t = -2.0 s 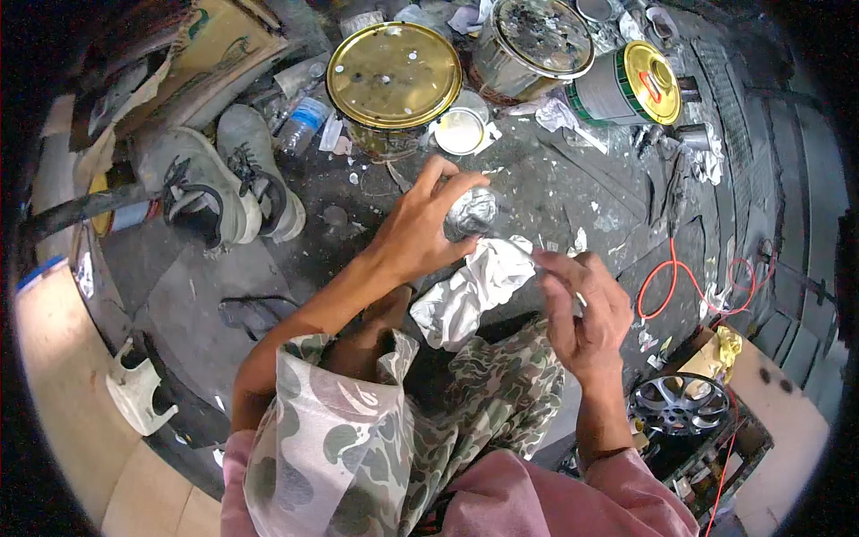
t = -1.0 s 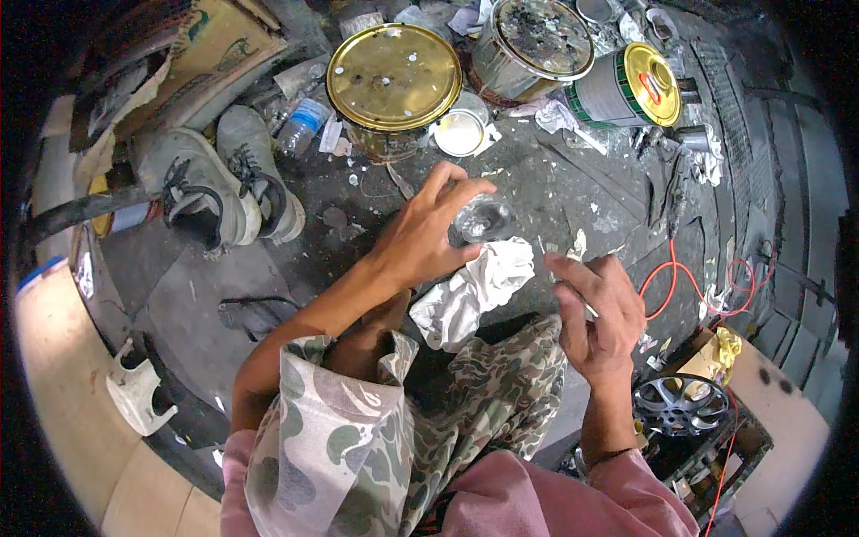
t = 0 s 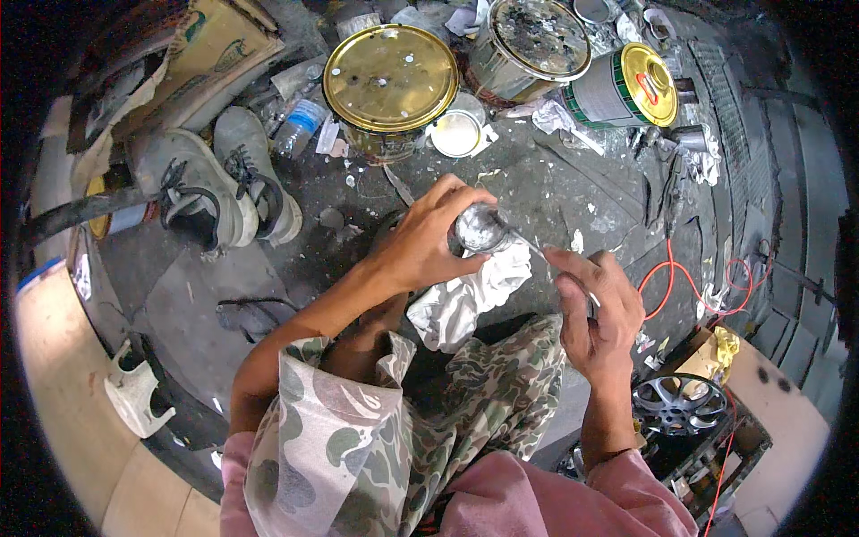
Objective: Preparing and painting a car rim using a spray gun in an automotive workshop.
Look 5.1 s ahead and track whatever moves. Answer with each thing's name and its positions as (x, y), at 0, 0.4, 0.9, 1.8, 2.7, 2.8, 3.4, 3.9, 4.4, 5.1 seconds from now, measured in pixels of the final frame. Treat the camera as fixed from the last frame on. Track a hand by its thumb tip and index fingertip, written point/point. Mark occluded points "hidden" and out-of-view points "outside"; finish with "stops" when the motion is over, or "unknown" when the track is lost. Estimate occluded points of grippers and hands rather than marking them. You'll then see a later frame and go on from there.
clear plastic mixing cup: (479, 230) (479, 234) (479, 232) (479, 230) (482, 225) (482, 229) (495, 231) (490, 225) (507, 190) (509, 155)
flat metal stirring stick: (540, 254) (537, 274) (541, 278) (525, 278) (559, 256) (547, 248) (547, 266) (557, 262) (616, 253) (572, 165)
left hand: (480, 257)/(491, 200) (481, 262)/(493, 203) (485, 261)/(494, 204) (482, 256)/(495, 199) (478, 251)/(492, 190) (479, 256)/(493, 196) (495, 254)/(505, 199) (488, 249)/(505, 192) (491, 223)/(522, 154) (512, 179)/(508, 135)
right hand: (543, 285)/(545, 256) (528, 298)/(530, 266) (535, 300)/(537, 268) (527, 311)/(531, 281) (576, 275)/(573, 258) (575, 267)/(564, 252) (545, 281)/(550, 255) (556, 280)/(561, 253) (682, 321)/(653, 274) (592, 184)/(590, 168)

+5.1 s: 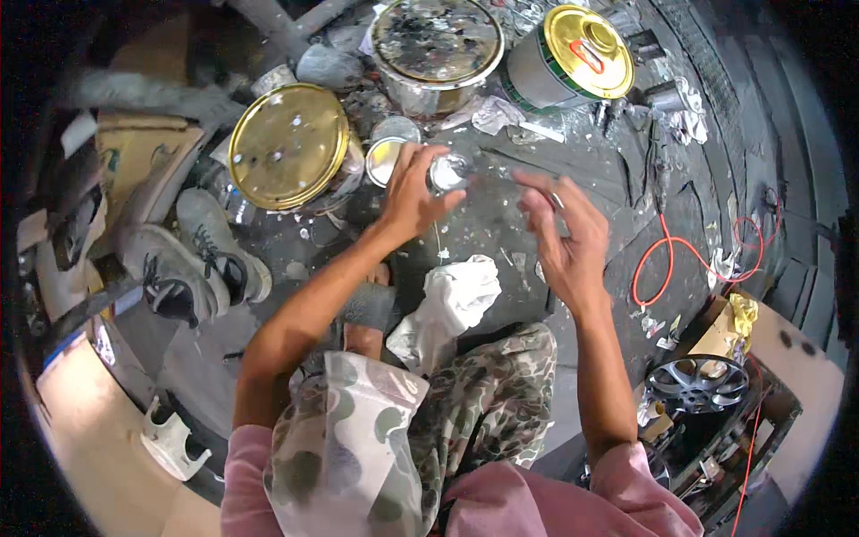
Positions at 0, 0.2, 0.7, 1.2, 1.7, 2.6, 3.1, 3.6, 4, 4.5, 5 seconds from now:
clear plastic mixing cup: (451, 172) (449, 157) stops
flat metal stirring stick: (507, 176) (503, 161) (505, 175) (500, 175) (503, 185) (411, 304) (469, 310) (462, 240) stops
crumpled white rag: (446, 309) (446, 309) (450, 312) (436, 301) (448, 299) (388, 234) (363, 234) (385, 220) (396, 215) (379, 212) (338, 245)
spray gun with metal cup: (654, 121) (654, 121) (654, 121) (654, 121) (654, 121) (654, 121) (654, 121) (661, 129) (658, 146) (581, 266) (423, 266)
red air hose: (667, 258) (667, 258) (667, 258) (667, 258) (667, 258) (667, 258) (667, 258) (667, 258) (665, 231) (671, 238) (628, 268)
left hand: (460, 196)/(445, 151) (458, 177)/(446, 136) (448, 305)/(455, 275) (433, 296)/(434, 262) (431, 303)/(435, 286) (407, 244)/(407, 245) (376, 238)/(369, 234) (379, 268)/(360, 242) (379, 301)/(371, 284) (380, 266)/(381, 234) (403, 306)/(387, 259)
right hand: (526, 198)/(521, 179) (525, 171)/(518, 158) (534, 190)/(525, 181) (533, 194)/(525, 182) (524, 203)/(520, 196) (421, 318)/(420, 327) (493, 336)/(496, 335) (648, 157)/(667, 158) (644, 168)/(653, 172) (580, 293)/(588, 267) (441, 307)/(440, 274)

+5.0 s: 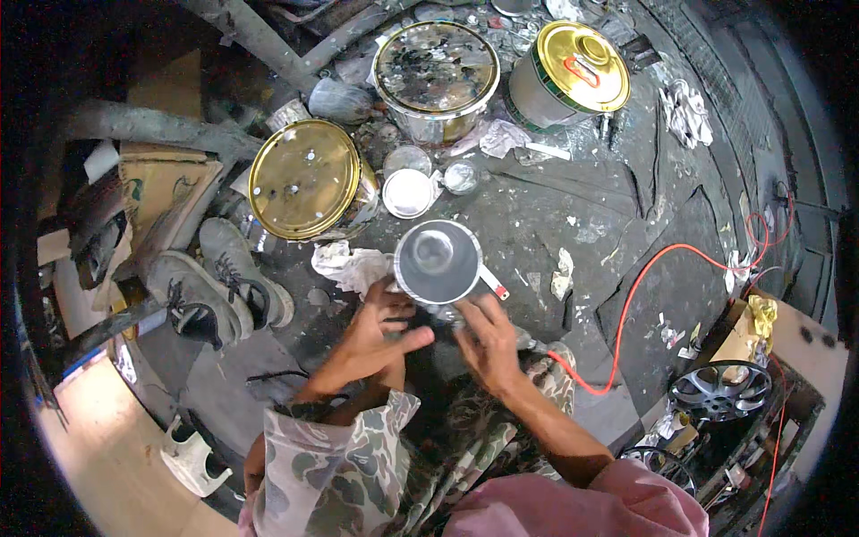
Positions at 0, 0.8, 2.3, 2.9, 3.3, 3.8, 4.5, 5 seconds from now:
clear plastic mixing cup: (460, 179) (460, 179) (518, 194) (601, 209) (658, 291) (722, 365) (724, 400) (721, 371)
spray gun with metal cup: (438, 290) (392, 266) (435, 253) (405, 238) (401, 142) hidden hidden hidden
red air hose: (638, 279) (634, 288) (693, 284) (704, 294) (774, 390) hidden (763, 340) (745, 306)
left hand: (420, 329)/(403, 285) (406, 287)/(418, 273) (444, 269)/(447, 268) (383, 251)/(416, 248) (332, 171)/(408, 180) unknown
right hand: (457, 329)/(455, 297) (477, 276)/(476, 242) (548, 232)/(527, 150) (578, 246)/(615, 171) (624, 312)/(669, 261) (683, 376)/(739, 337) (691, 403)/(737, 378) (690, 381)/(732, 350)

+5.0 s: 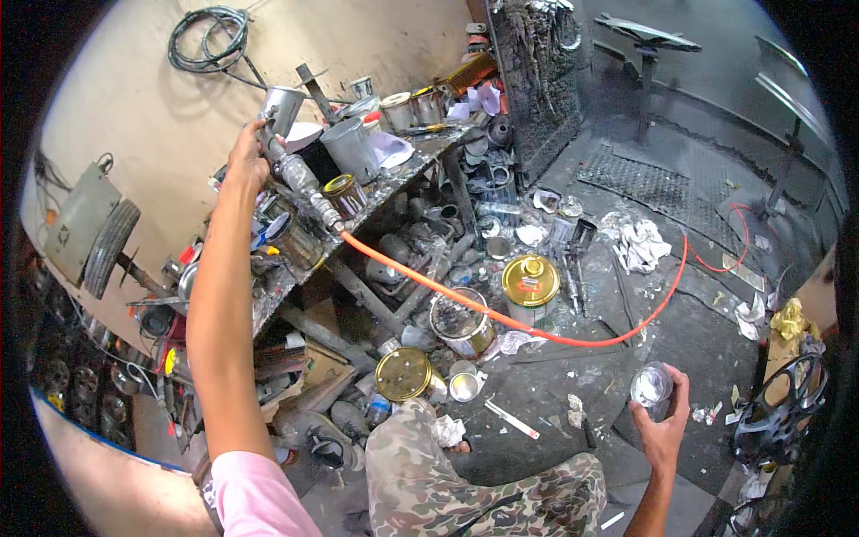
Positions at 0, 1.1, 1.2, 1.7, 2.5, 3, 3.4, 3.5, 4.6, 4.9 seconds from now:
clear plastic mixing cup: (651, 387) (638, 459) (636, 471) (627, 475) (566, 425) (588, 367) (597, 337) (599, 328) (531, 275) (520, 266)
spray gun with metal cup: (278, 134) (434, 254) (469, 278) (510, 402) (487, 377) (546, 419) (555, 386) (569, 370) (576, 266) (598, 238)
red air hose: (611, 341) (599, 469) (599, 482) (591, 486) (539, 489) (544, 483) (661, 342) (672, 327) (671, 227) (652, 218)
left hand: (266, 119)/(269, 125) (410, 248)/(431, 259) (440, 279)/(463, 294) (487, 410)/(497, 404) (477, 382)/(486, 387) (529, 439)/(534, 431) (537, 395)/(537, 400) (556, 376)/(553, 382) (569, 274)/(570, 281) (595, 244)/(588, 259)
right hand: (635, 408)/(663, 371) (642, 433)/(677, 390) (644, 436)/(678, 392) (624, 436)/(667, 376) (596, 412)/(621, 373) (603, 421)/(611, 407) (589, 382)/(607, 359) (588, 363)/(608, 340) (529, 309)/(535, 283) (522, 308)/(528, 284)

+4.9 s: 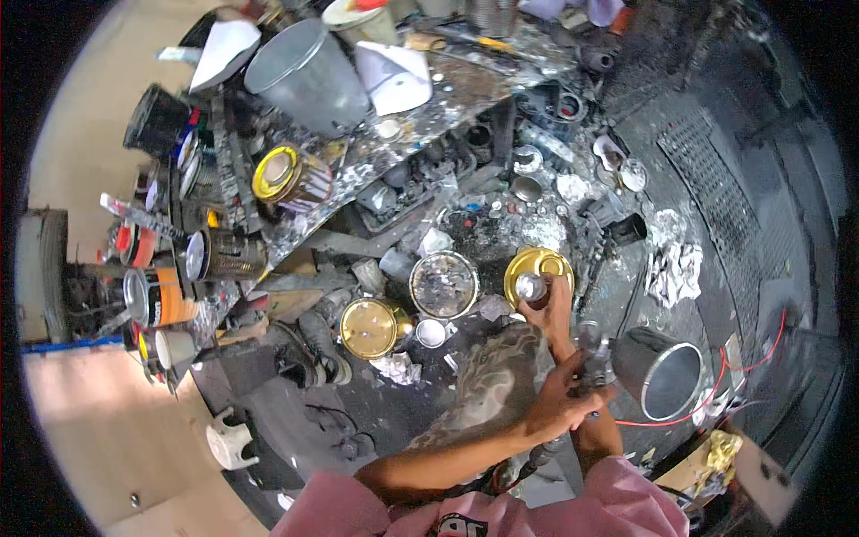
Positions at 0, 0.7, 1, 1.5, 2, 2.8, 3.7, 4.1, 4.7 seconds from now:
clear plastic mixing cup: (532, 287) (468, 277) (540, 285) (544, 289) (537, 273) (537, 273) (537, 273) (537, 273) (538, 286)
spray gun with metal cup: (620, 372) (568, 357) (588, 355) (614, 332) (644, 359) outside outside (760, 126) (642, 360)
red air hose: (671, 423) (660, 419) (674, 426) (681, 450) (719, 414) (832, 323) (737, 96) (816, 190) (744, 359)
left hand: (605, 396)/(597, 370) (559, 377)/(551, 353) (576, 381)/(561, 343) (603, 353)/(595, 327) (634, 375)/(631, 368) (537, 345)/(532, 340) (507, 378)/(497, 381) (528, 364)/(505, 331) (525, 318)/(530, 277)
right hand: (517, 299)/(536, 276) (468, 296)/(481, 266) (530, 297)/(552, 277) (573, 314)/(579, 309) (635, 421)/(578, 435) (643, 15)/(673, 83) outside (743, 218)/(738, 229) (638, 412)/(645, 419)

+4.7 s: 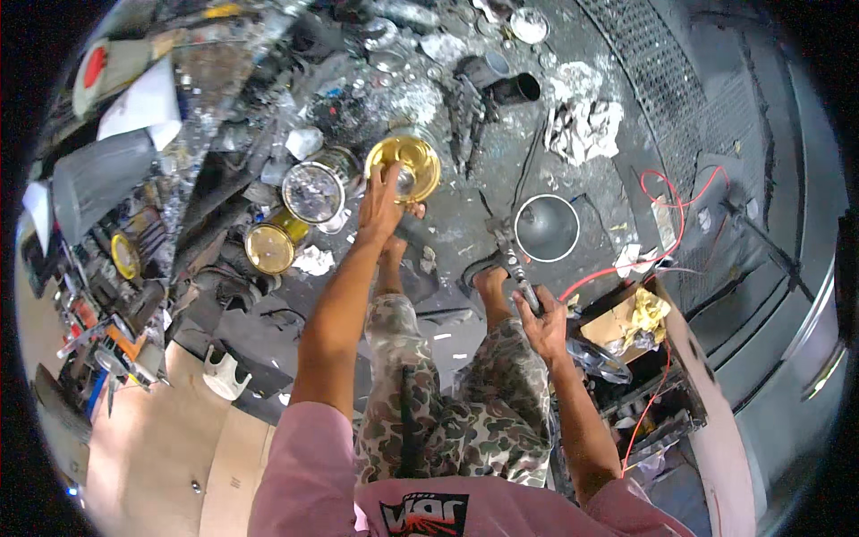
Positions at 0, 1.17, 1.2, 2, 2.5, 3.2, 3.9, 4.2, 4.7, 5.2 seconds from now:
clear plastic mixing cup: (400, 180) (403, 243) (403, 240) (270, 233) (197, 87) (183, 94) stops
spray gun with metal cup: (525, 243) (451, 205) (451, 204) (436, 201) (472, 208) (648, 313) (698, 371) (699, 357) (739, 305) (778, 216)
red air hose: (644, 263) (645, 287) (646, 286) (641, 284) (652, 306) (710, 380) (748, 388) (757, 359) (768, 337) (798, 270)
left hand: (403, 201)/(399, 162) (388, 261)/(400, 174) (387, 262)/(400, 174) (339, 247)/(279, 154) (247, 92)/(180, 82) (651, 375)/(569, 246) (686, 408)/(651, 333) (692, 399)/(638, 360) (739, 338)/(682, 329) (787, 249)/(738, 236)
right hand: (520, 298)/(530, 303) (476, 262)/(494, 248) (476, 261)/(494, 248) (467, 268)/(485, 257) (464, 288)/(486, 293) (586, 390)/(599, 379) (662, 415)/(667, 394) (659, 386)/(654, 372) (706, 335)/(693, 329) (758, 244)/(745, 243)

